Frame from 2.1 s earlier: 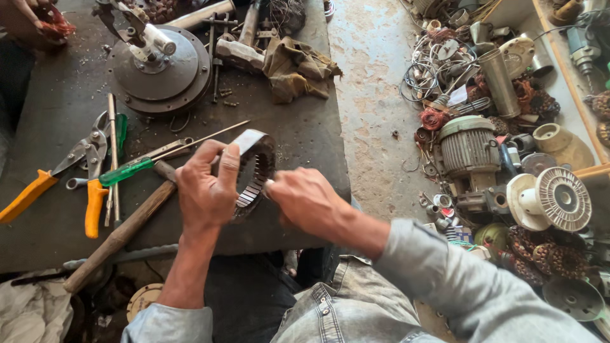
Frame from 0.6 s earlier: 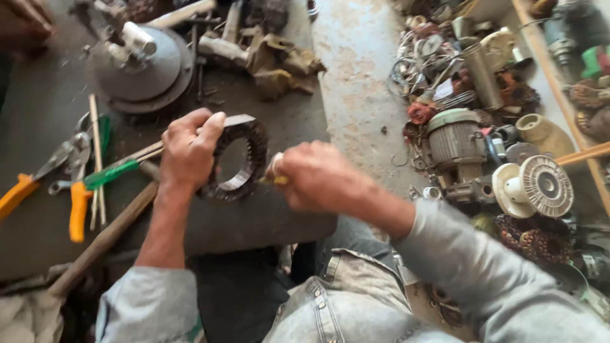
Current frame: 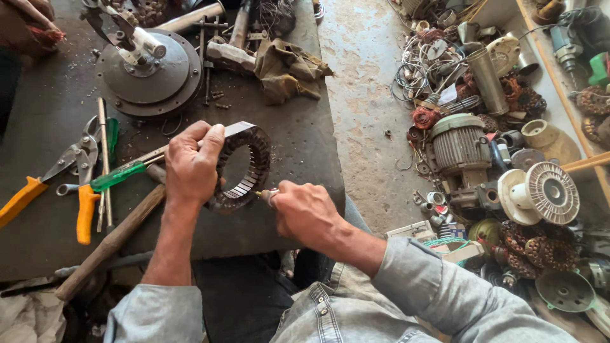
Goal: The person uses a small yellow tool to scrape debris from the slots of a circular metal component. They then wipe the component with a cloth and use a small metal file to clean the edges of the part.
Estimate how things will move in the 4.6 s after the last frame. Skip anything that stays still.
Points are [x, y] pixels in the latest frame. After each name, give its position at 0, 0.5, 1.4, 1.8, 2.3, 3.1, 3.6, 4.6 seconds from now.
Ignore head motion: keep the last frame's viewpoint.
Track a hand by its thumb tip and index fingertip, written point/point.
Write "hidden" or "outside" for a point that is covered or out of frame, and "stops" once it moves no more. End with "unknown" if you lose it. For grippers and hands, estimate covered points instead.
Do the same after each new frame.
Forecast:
slotted metal stator ring: [238, 167] [231, 173] [241, 197] [235, 196] [221, 193] [236, 198] [269, 201] [229, 199]
small yellow scraper tool: [264, 194] [267, 191] [270, 205] [270, 202] [272, 200] [276, 214] [274, 212] [270, 207]
left hand: [219, 124]/[221, 147] [193, 142]/[202, 161] [237, 207]/[229, 203] [220, 200]/[219, 200] [193, 184]/[199, 198] [228, 208]/[222, 204] [298, 218]/[274, 205] [210, 205]/[211, 205]
right hand: [278, 209]/[269, 200] [277, 201]/[273, 192] [275, 206]/[268, 213] [278, 207]/[274, 214] [280, 207]/[280, 199] [275, 206]/[268, 209] [279, 231]/[282, 223] [277, 221]/[265, 198]

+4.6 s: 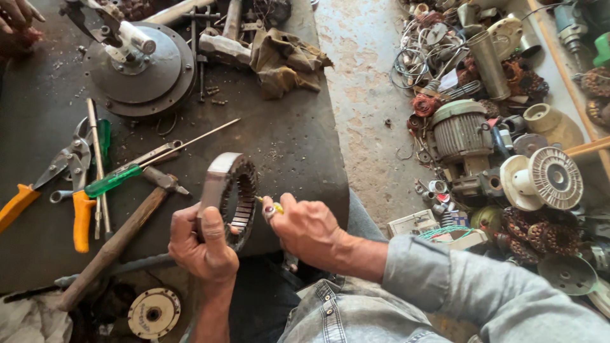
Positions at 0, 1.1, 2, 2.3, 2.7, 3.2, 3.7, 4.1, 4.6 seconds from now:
slotted metal stator ring: [230, 202] [216, 195] [203, 195] [208, 195] [207, 195] [203, 206] [228, 174] [224, 174] [231, 168]
small yellow scraper tool: [273, 206] [265, 200] [288, 206] [318, 215] [283, 231] [250, 228] [290, 202] [282, 190] [270, 187]
left hand: [210, 210]/[212, 209] [164, 196]/[177, 196] [140, 187]/[164, 196] [149, 187]/[173, 190] [147, 190]/[174, 191] [154, 195]/[167, 191] [204, 155]/[194, 169] [198, 163]/[191, 174] [203, 146]/[202, 167]
right hand: [280, 221]/[266, 197] [274, 197]/[268, 202] [302, 215]/[294, 207] [330, 224]/[324, 214] [292, 240]/[284, 230] [264, 239]/[260, 229] [293, 207]/[288, 198] [285, 196]/[281, 188] [280, 195]/[276, 184]

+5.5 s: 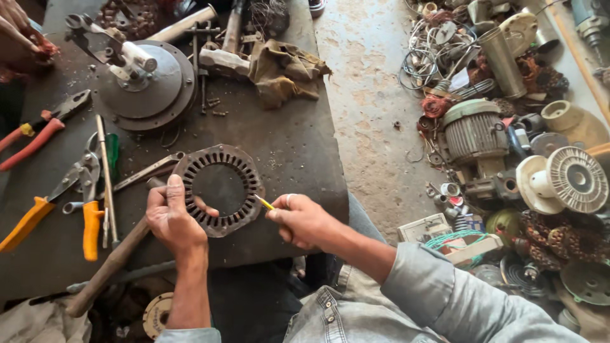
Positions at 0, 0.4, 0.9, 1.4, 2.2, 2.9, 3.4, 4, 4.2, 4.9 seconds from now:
slotted metal stator ring: [217, 190] [219, 193] [217, 191] [214, 191] [220, 197] [228, 201] [223, 204] [213, 203] [208, 205] [215, 205]
small yellow scraper tool: [267, 205] [270, 207] [264, 204] [263, 206] [293, 212] [268, 208] [273, 208] [263, 209] [260, 210] [265, 214]
left hand: [173, 177]/[184, 194] [175, 180]/[185, 195] [172, 179]/[182, 194] [168, 177]/[180, 193] [192, 195]/[191, 203] [203, 208]/[198, 206] [186, 215]/[189, 208] [168, 216]/[173, 207] [161, 218]/[171, 207] [171, 216]/[178, 207]
right hand: [274, 215]/[272, 216] [275, 216]/[272, 206] [270, 215]/[272, 203] [269, 216]/[268, 205] [296, 218]/[290, 205] [282, 216]/[282, 215] [284, 204]/[280, 208] [273, 209]/[269, 208] [274, 208]/[270, 207] [290, 227]/[277, 213]

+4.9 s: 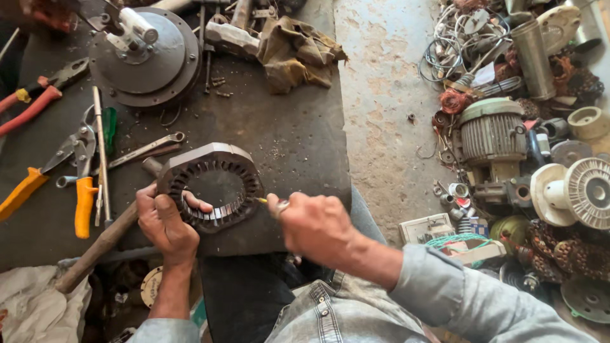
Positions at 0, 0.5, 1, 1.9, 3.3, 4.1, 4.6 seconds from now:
slotted metal stator ring: [212, 188] [205, 189] [207, 188] [206, 192] [209, 193] [237, 155] [253, 157]
small yellow scraper tool: [263, 201] [269, 209] [258, 201] [258, 204] [325, 228] [334, 217] [323, 217]
left hand: [163, 197]/[173, 187] [152, 198]/[165, 186] [157, 199]/[168, 186] [154, 199]/[168, 188] [157, 205]/[166, 198] [222, 155]/[195, 147] [268, 129]/[249, 113]
right hand: [288, 217]/[276, 201] [287, 213]/[276, 206] [271, 208]/[281, 216] [279, 212]/[269, 205] [327, 235]/[321, 219] [340, 229]/[336, 211] [322, 224]/[319, 208]

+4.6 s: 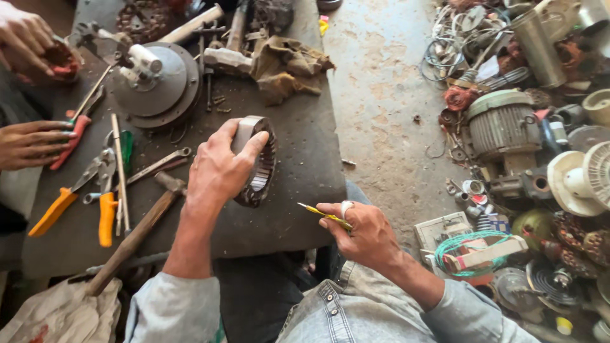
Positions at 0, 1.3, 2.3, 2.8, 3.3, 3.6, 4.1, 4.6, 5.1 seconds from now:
slotted metal stator ring: [254, 162] [214, 192] [221, 190] [233, 182] [237, 187] [211, 189] [207, 188] [212, 182] [216, 180]
small yellow scraper tool: [324, 215] [259, 197] [269, 198] [268, 191] [270, 189] [251, 195] [312, 172] [320, 164] [319, 163]
left hand: [265, 135]/[248, 123] [199, 154]/[189, 157] [212, 155]/[195, 161] [234, 152]/[215, 140] [232, 149]/[221, 142] [203, 145]/[196, 143] [176, 154]/[181, 153] [195, 142]/[195, 141] [208, 148]/[201, 142]
right hand: [323, 222]/[320, 206] [269, 206]/[279, 207] [275, 205]/[272, 199] [276, 193]/[274, 190] [274, 189]/[276, 188] [274, 211]/[255, 192] [314, 182]/[314, 172] [327, 178]/[324, 168] [324, 176]/[323, 166]

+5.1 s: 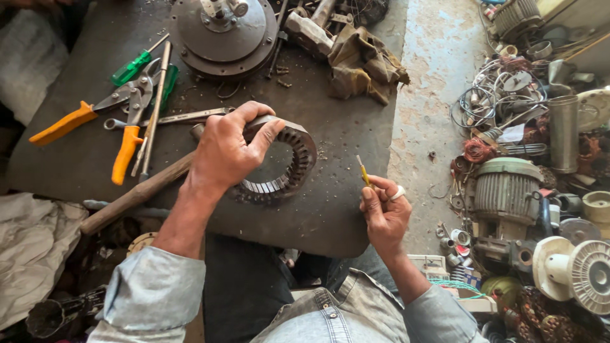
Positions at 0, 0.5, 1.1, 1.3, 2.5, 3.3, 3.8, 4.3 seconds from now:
slotted metal stator ring: [273, 159] [265, 163] [256, 172] [255, 183] [238, 207] [237, 201] [236, 198] [265, 169]
small yellow scraper tool: [365, 175] [363, 177] [283, 216] [278, 223] [279, 228] [276, 227] [272, 225] [318, 230]
left hand: [279, 123]/[270, 114] [269, 122]/[260, 116] [254, 135]/[242, 130] [248, 152]/[234, 143] [205, 204]/[199, 192] [199, 194]/[192, 190] [201, 180]/[195, 177] [222, 145]/[234, 150]
right hand: [366, 190]/[367, 179] [364, 193]/[366, 181] [292, 227]/[283, 223] [286, 231]/[279, 229] [279, 233]/[273, 235] [281, 238]/[284, 229] [278, 238]/[280, 226] [326, 243]/[324, 233]

